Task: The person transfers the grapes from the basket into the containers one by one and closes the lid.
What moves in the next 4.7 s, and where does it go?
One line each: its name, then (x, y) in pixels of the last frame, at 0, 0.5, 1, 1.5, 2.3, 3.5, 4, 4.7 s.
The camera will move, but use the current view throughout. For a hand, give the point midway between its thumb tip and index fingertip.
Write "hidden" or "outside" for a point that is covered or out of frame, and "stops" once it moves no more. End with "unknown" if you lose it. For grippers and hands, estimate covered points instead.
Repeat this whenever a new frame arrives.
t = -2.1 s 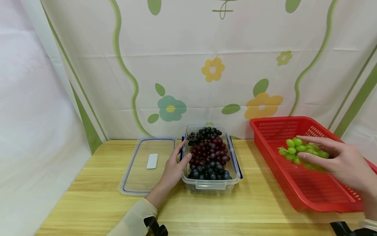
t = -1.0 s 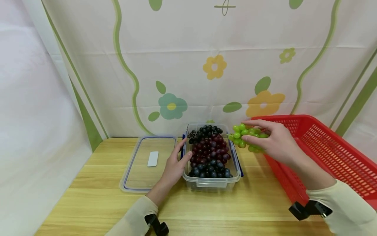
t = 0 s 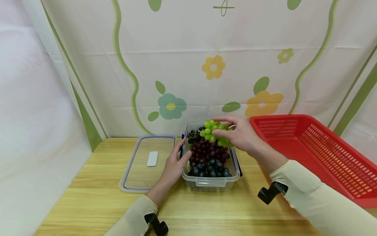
bunch of green grapes: (216, 133) (207, 140) (204, 147) stops
clear plastic lid with blue seal: (150, 163) (150, 163) (150, 163) (150, 163) (150, 163) (150, 163) (151, 162) (140, 157)
right hand: (212, 126) (201, 133) (196, 142) (197, 139) (200, 132) (148, 146) (156, 152) (145, 153)

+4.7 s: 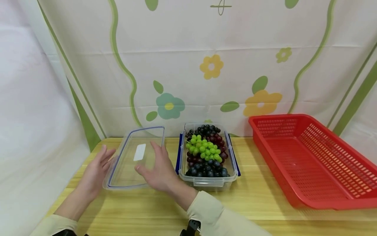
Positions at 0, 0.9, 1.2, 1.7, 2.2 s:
clear plastic lid with blue seal: (138, 157) (176, 133) (186, 129) (200, 120) (204, 103)
left hand: (107, 150) (150, 126) (157, 123) (166, 118) (172, 108)
right hand: (143, 152) (195, 123) (209, 121) (228, 111) (237, 99)

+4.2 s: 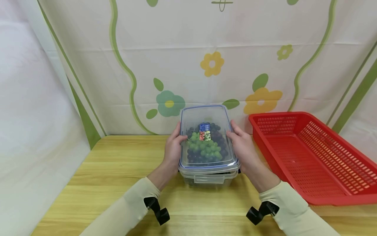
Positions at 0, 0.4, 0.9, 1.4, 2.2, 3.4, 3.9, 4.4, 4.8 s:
clear plastic lid with blue seal: (207, 137) (206, 141) (206, 142) (207, 144) stops
left hand: (182, 127) (183, 132) (183, 134) (184, 135) (184, 134) (188, 144) (184, 139) stops
right hand: (231, 124) (228, 129) (227, 132) (228, 134) (228, 135) (225, 145) (230, 141) stops

